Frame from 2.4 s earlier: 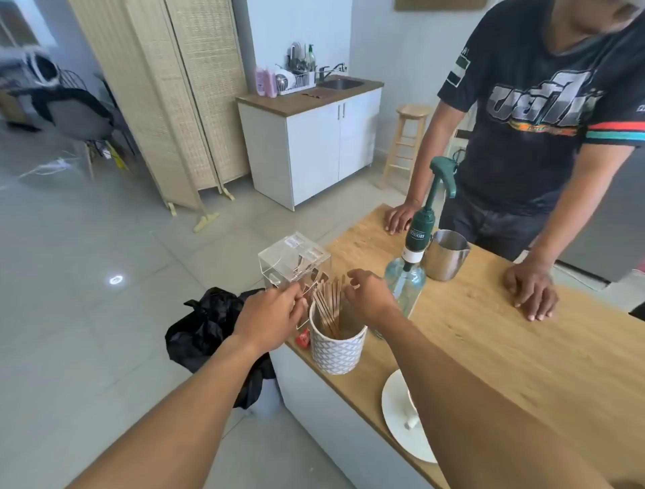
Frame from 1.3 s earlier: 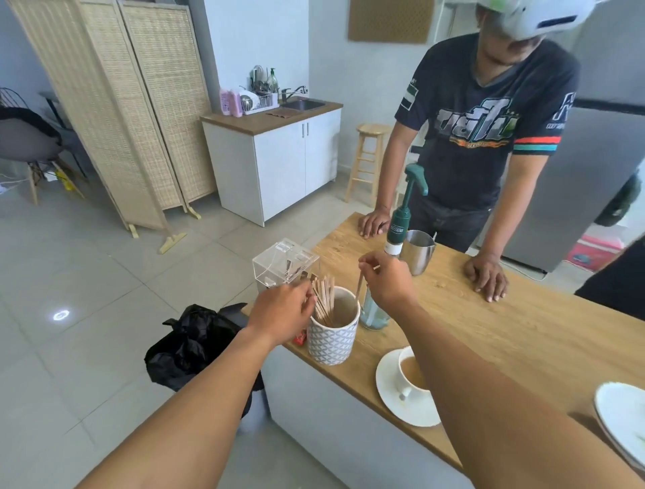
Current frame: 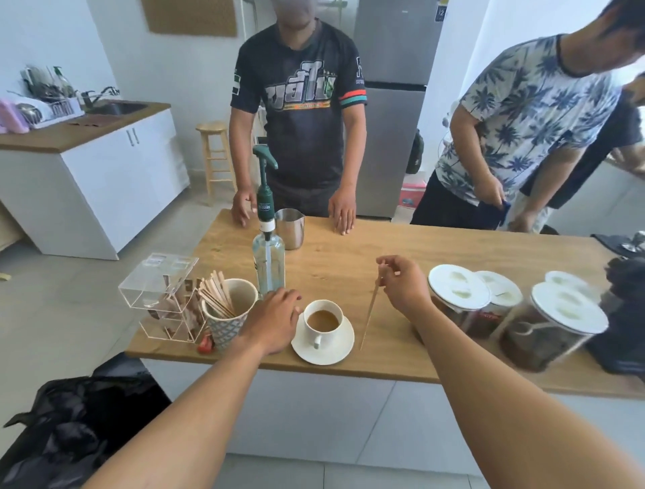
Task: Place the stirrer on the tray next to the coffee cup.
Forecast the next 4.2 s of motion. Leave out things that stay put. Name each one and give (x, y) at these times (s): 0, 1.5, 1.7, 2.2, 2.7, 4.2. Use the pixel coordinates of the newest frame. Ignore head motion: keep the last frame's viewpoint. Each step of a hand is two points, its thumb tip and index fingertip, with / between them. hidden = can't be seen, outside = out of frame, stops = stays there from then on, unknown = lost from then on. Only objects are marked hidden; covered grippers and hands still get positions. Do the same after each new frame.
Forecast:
wooden stirrer: (370, 312) (342, 331) (341, 332) stops
left hand: (297, 305)/(299, 295) (290, 329)/(291, 311) (290, 332)/(291, 312) (288, 332)/(291, 312) (287, 343)/(289, 315) (311, 340)/(305, 306)
right hand: (387, 263)/(380, 261) (342, 302)/(341, 301) (341, 302)/(341, 301) (343, 306)/(341, 307) (351, 304)/(347, 305) (333, 341)/(349, 311)

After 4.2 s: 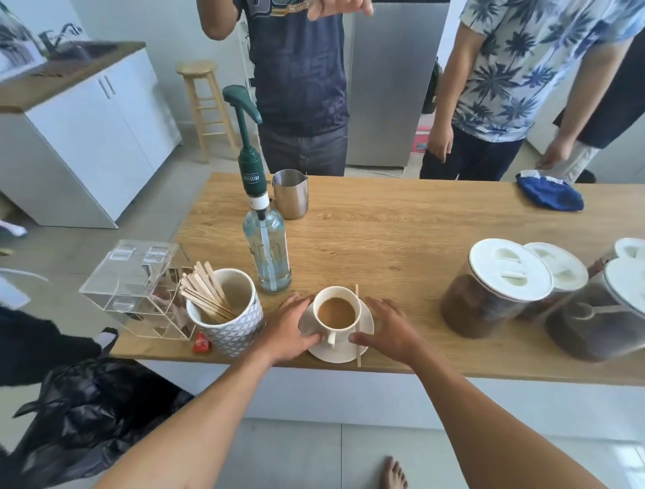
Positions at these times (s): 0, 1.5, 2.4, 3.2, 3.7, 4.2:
white coffee cup: (337, 314) (336, 308) (321, 258) (292, 226) (281, 205) (277, 204)
left hand: (322, 335)/(314, 292) (334, 331)/(325, 296) (311, 282)/(307, 253) (265, 244)/(262, 223) (232, 52)/(234, 79) (247, 79)/(248, 109)
right hand: (349, 337)/(365, 295) (330, 338)/(342, 299) (310, 294)/(321, 250) (277, 256)/(300, 211) (261, 233)/(288, 192) (258, 231)/(284, 190)

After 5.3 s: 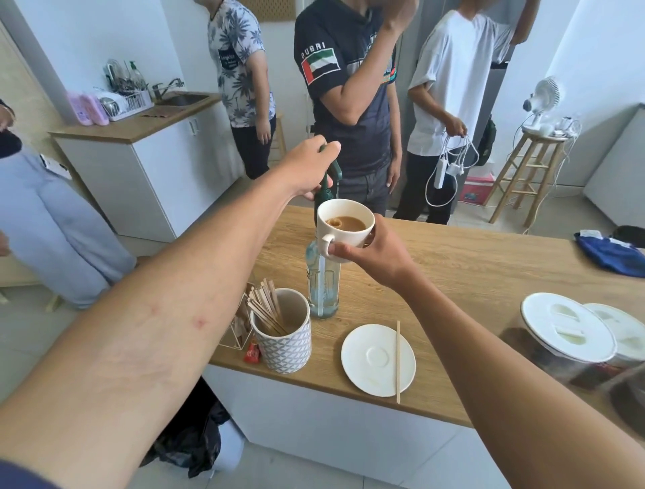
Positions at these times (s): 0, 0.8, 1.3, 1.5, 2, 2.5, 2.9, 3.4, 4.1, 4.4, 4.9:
white coffee cup: (345, 227) (348, 237) (367, 263) (375, 277) (388, 303) (383, 326) (379, 335) (376, 339) stops
green syrup pump head: (331, 164) (324, 151) stops
left hand: (336, 142)/(329, 163) (301, 148)/(306, 165) (340, 280)/(342, 250) (357, 301)/(359, 264) (379, 331)/(377, 293) (370, 350)/(371, 315) (373, 359)/(370, 322) (367, 361)/(365, 327) (372, 366)/(364, 332) (362, 363)/(351, 323) (351, 355)/(338, 330)
right hand: (327, 247)/(352, 219) (330, 260)/(355, 226) (355, 291)/(374, 254) (366, 306)/(383, 267) (378, 335)/(388, 298) (380, 357)/(387, 314) (378, 366)/(384, 324) (376, 367)/(385, 324) (378, 369)/(384, 329) (382, 370)/(389, 325) (415, 353)/(412, 337)

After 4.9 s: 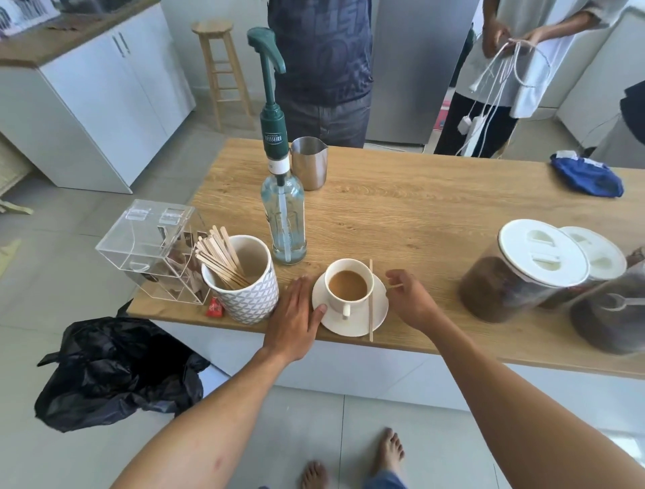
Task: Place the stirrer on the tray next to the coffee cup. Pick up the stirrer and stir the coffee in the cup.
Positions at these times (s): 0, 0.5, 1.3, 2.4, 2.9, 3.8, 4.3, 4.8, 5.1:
wooden stirrer: (371, 300) (371, 300) (374, 297) (378, 258) (374, 251) (367, 264) (368, 260) (370, 258) (367, 263)
right hand: (389, 291)/(386, 276) (384, 271)/(384, 270) (369, 268)/(370, 273) (384, 243)/(387, 249) (385, 242)/(378, 251) (383, 254)/(376, 264) (383, 252)/(376, 261) (384, 252)/(377, 261) (382, 257)/(375, 266)

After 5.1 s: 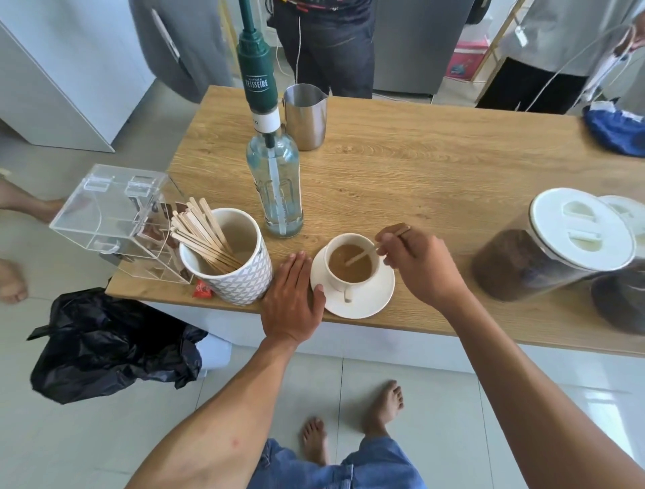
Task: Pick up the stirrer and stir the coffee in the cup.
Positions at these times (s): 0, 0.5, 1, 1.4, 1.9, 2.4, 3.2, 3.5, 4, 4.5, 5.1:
wooden stirrer: (376, 246) (378, 244) (380, 245) (390, 241) (392, 241) (392, 242) (383, 238) (377, 244) (379, 251) (378, 248) (386, 249)
right hand: (391, 234)/(382, 244) (393, 235)/(382, 246) (396, 236)/(385, 247) (402, 227)/(391, 235) (407, 228)/(394, 236) (405, 230)/(393, 238) (403, 228)/(390, 237) (392, 234)/(381, 242) (396, 236)/(385, 247) stops

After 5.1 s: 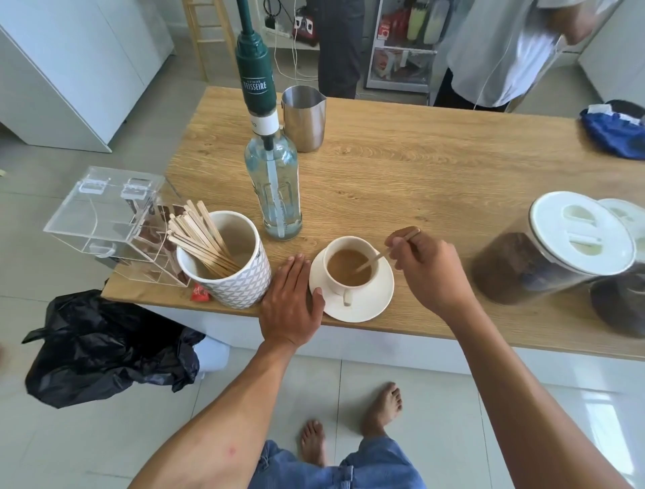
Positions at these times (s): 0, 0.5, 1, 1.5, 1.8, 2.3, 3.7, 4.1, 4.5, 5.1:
wooden stirrer: (386, 252) (386, 260) (383, 260) (384, 260) (388, 253) (385, 253) (374, 244) (380, 242) (372, 240) (384, 255)
right hand: (397, 239)/(386, 247) (398, 246)/(387, 257) (393, 251)/(382, 257) (401, 247)/(386, 256) (403, 241)/(389, 247) (399, 239)/(386, 247) (387, 238)/(375, 242) (393, 235)/(382, 240) (386, 233)/(375, 240) (395, 242)/(384, 253)

